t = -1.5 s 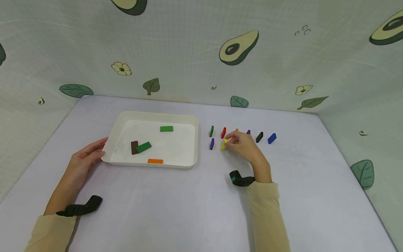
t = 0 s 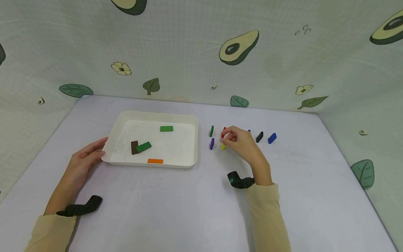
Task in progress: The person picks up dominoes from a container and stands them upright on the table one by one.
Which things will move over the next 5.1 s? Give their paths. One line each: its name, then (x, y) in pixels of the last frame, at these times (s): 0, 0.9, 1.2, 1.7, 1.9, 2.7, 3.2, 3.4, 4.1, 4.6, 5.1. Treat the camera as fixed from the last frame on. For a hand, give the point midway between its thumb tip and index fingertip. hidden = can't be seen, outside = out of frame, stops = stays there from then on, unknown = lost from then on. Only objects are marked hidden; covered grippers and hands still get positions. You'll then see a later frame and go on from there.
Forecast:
right hand: (222, 139) (186, 150) (173, 153) (154, 150) (149, 146) (146, 147) (147, 149) (145, 150) (142, 150) (144, 148) (146, 148)

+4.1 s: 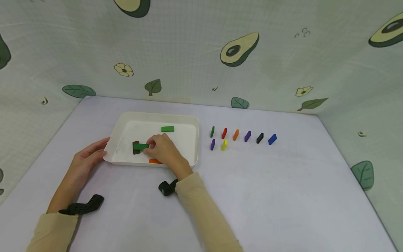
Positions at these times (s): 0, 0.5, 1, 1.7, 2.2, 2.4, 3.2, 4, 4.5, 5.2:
dark green domino: (142, 146) (143, 147) (145, 146) (149, 145) (158, 144) (163, 144) (182, 140) (222, 127) (234, 127) (243, 132)
right hand: (144, 150) (145, 148) (147, 147) (152, 146) (162, 146) (167, 147) (188, 142) (229, 129) (241, 128) (250, 133)

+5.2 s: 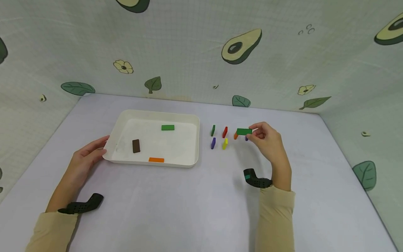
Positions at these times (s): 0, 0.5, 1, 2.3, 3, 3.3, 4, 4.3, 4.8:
dark green domino: (244, 132) (244, 137) (242, 142) (238, 145) stops
right hand: (252, 132) (249, 138) (246, 141) (242, 144) (241, 143) (241, 144) (237, 131) (222, 130) (195, 142)

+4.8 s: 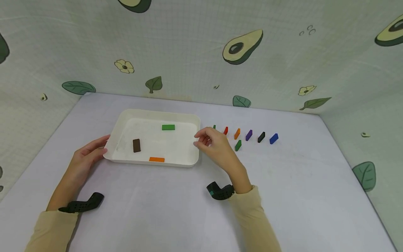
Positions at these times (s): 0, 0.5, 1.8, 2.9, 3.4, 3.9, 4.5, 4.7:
right hand: (196, 142) (178, 150) (164, 159) (162, 162) (161, 161) (161, 162) (162, 156) (165, 154)

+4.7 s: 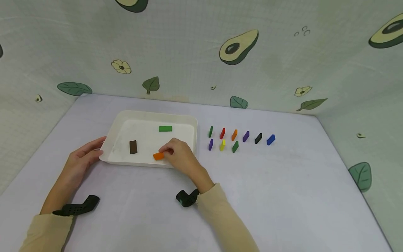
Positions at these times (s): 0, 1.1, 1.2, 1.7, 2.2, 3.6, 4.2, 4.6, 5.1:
orange domino: (160, 156) (185, 138) (190, 135) (218, 132) (242, 131) (248, 148) stops
right hand: (161, 154) (190, 136) (195, 133) (225, 130) (253, 129) (254, 145) stops

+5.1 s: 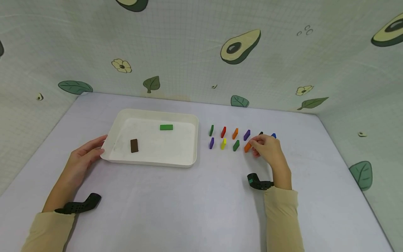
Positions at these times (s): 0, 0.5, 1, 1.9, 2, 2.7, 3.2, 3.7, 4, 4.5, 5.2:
brown domino: (134, 146) (134, 146) (134, 146) (134, 146) (134, 146) (134, 146) (134, 145) (132, 146) (132, 145) (132, 139) (146, 141)
right hand: (253, 143) (254, 135) (231, 136) (165, 151) (158, 150) (130, 148) (131, 149) (136, 150) (136, 149) (135, 141) (150, 143)

